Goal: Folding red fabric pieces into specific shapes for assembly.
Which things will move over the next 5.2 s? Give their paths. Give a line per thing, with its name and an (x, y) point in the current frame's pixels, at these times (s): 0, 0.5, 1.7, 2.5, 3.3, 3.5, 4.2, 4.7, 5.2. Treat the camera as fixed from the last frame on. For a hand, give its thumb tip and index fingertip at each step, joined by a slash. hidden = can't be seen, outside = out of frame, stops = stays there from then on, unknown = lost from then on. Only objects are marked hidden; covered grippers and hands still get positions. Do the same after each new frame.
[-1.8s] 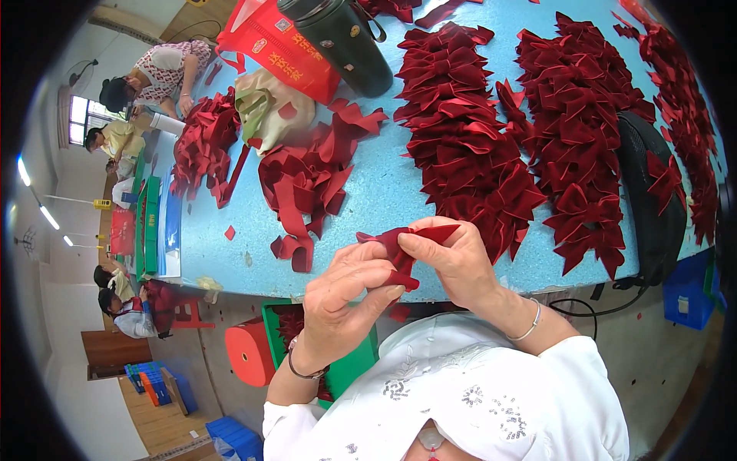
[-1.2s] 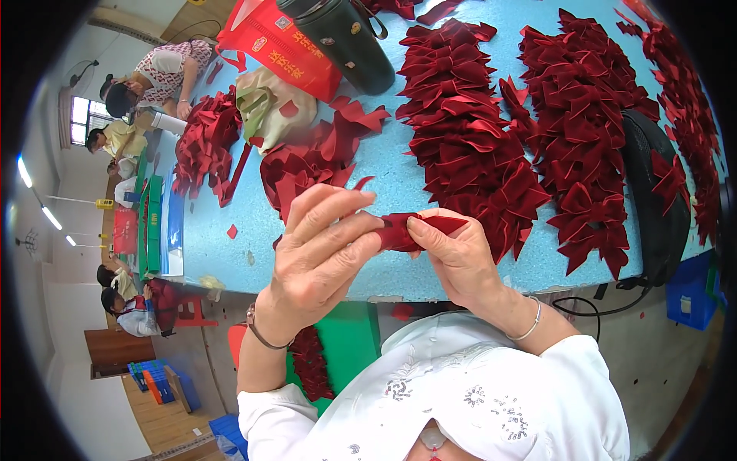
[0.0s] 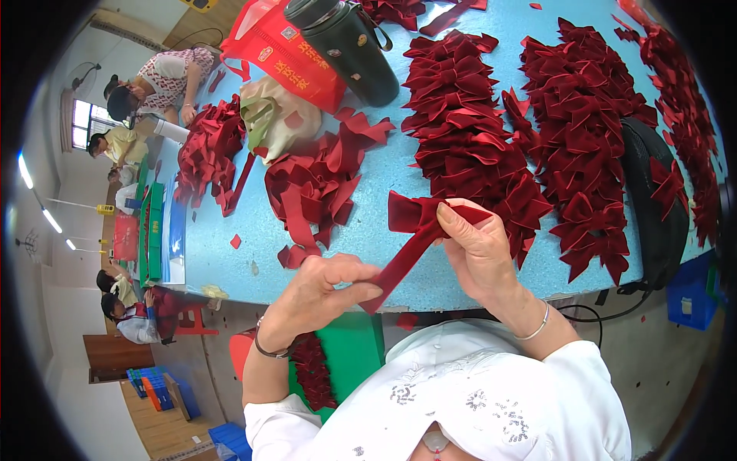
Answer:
dark red velvet ribbon: (430, 220) (413, 234) (411, 242) (412, 235) (426, 230) (427, 232) (429, 235) stops
left hand: (372, 295)/(368, 285) (390, 309)/(394, 291) (378, 266)/(386, 243) (378, 266)/(392, 251) (426, 259)/(420, 245) (428, 257)/(421, 244) (424, 262)/(417, 249) (430, 266)/(424, 254) (429, 269)/(422, 253)
right hand: (446, 208)/(433, 206) (427, 224)/(415, 220) (431, 247)/(415, 232) (435, 249)/(422, 230) (443, 250)/(428, 232) (452, 248)/(432, 232) (443, 257)/(431, 243) (440, 260)/(436, 244) (439, 254)/(434, 238)

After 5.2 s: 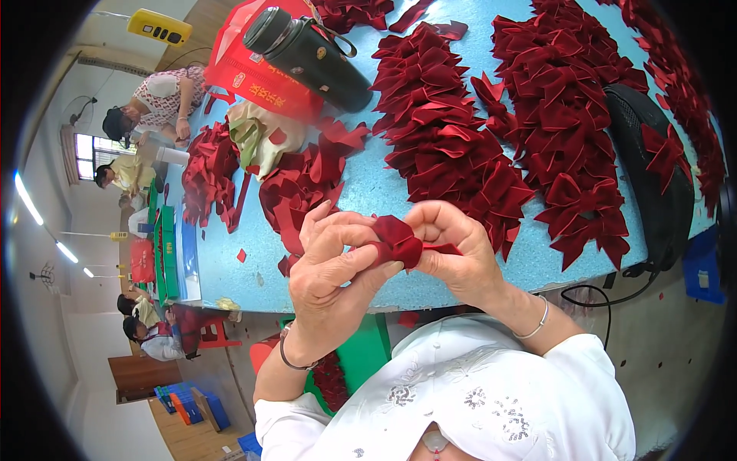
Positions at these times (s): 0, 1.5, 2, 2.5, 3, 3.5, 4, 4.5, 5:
left hand: (398, 271)/(385, 257) (400, 253)/(392, 233) (388, 250)/(386, 237) (387, 255)/(386, 243) (383, 263)/(382, 251) (393, 271)/(391, 254) (395, 262)/(392, 249) (394, 268)/(393, 252) (376, 272)/(374, 262)

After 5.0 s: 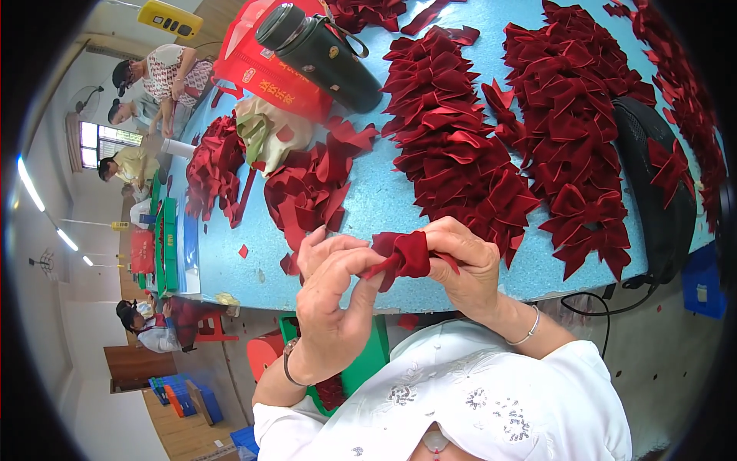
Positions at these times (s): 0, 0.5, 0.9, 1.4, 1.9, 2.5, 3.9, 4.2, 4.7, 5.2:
left hand: (382, 273)/(381, 264) (394, 280)/(403, 264) (396, 267)/(393, 256) (395, 263)/(393, 258) (394, 265)/(395, 258) (402, 277)/(394, 262) (404, 278)/(390, 263) (405, 274)/(392, 258) (394, 263)/(380, 255) (401, 263)/(386, 260)
right hand: (414, 270)/(410, 244) (412, 278)/(416, 253) (410, 280)/(411, 254) (410, 278)/(410, 253) (410, 276)/(409, 255) (420, 269)/(418, 254) (411, 272)/(411, 259) (410, 269)/(412, 256) (418, 270)/(419, 259) (439, 271)/(433, 262)

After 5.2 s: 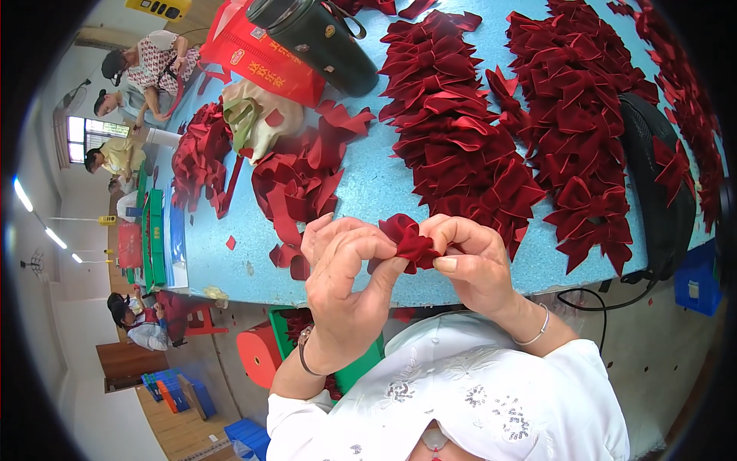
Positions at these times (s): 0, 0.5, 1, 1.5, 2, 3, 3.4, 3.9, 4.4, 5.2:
dark red velvet ribbon: (410, 244) (409, 243) (411, 243) (417, 246) (418, 245) (420, 242) (419, 245) (422, 244) (429, 249) (430, 248)
left hand: (403, 256)/(388, 254) (403, 255)/(388, 252) (398, 250)/(382, 246) (401, 248)/(387, 246) (404, 246)/(390, 246) (405, 245)/(392, 245) (403, 244)/(392, 246) (406, 244)/(397, 247) stops
right hand: (443, 266)/(437, 255) (422, 273)/(431, 256) (441, 273)/(437, 249) (432, 262)/(435, 240) (433, 260)/(439, 238) (428, 267)/(433, 249) (437, 262)/(434, 243) (443, 262)/(442, 249) (459, 265)/(451, 251) (454, 268)/(456, 258)

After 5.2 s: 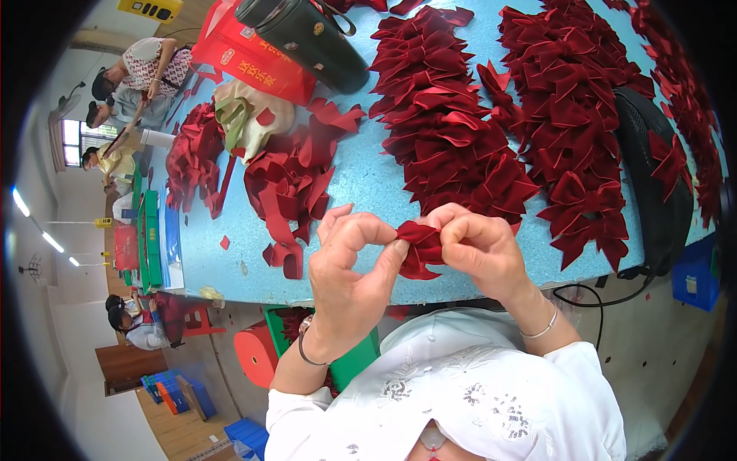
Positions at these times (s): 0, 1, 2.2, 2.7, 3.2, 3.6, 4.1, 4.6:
dark red velvet ribbon: (420, 245) (420, 246) (425, 234) (429, 246) (441, 241) (443, 226) (438, 226) (428, 236)
left hand: (401, 245)/(390, 245) (405, 242)/(395, 242) (408, 239)/(398, 236) (410, 242)/(402, 239) (414, 241)/(406, 237) (405, 231)/(399, 221) (396, 238)/(409, 225) (424, 294)/(419, 274)
right hand: (445, 266)/(447, 255) (437, 257)/(442, 246) (440, 247)/(445, 233) (444, 265)/(442, 258) (446, 266)/(445, 247) (464, 229)/(458, 209) (475, 214)/(456, 192) (440, 233)/(444, 213)

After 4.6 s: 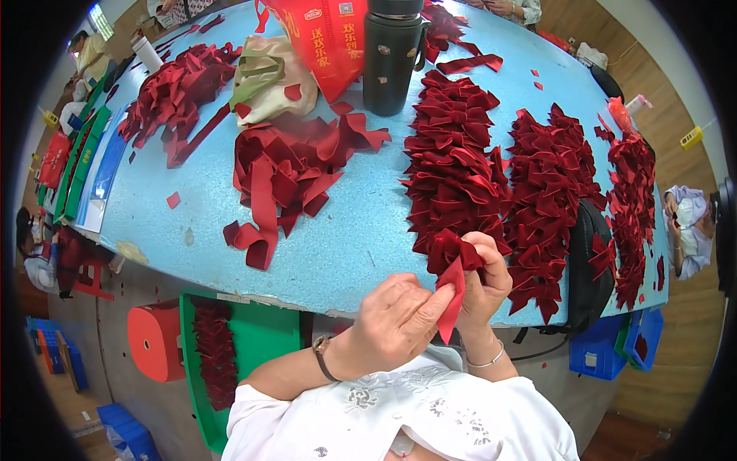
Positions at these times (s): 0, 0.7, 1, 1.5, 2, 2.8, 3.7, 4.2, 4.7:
dark red velvet ribbon: (451, 260) (459, 264) (478, 285) (450, 276) (437, 274) (428, 266) (437, 287) (450, 274) (461, 280)
left hand: (429, 309)/(450, 287) (431, 280)/(447, 261) (437, 295)/(464, 286) (436, 293)/(454, 250) (425, 287)/(444, 257) (413, 261)/(436, 243) (427, 264)/(448, 252) (423, 260)/(457, 248) (455, 261)/(480, 248)
right hand: (457, 261)/(465, 247) (470, 273)/(462, 253) (470, 270)/(457, 255) (472, 278)/(459, 255) (457, 285)/(449, 262) (441, 274)/(437, 258) (440, 291)/(444, 277) (453, 285)/(457, 271) (466, 294)/(475, 274)

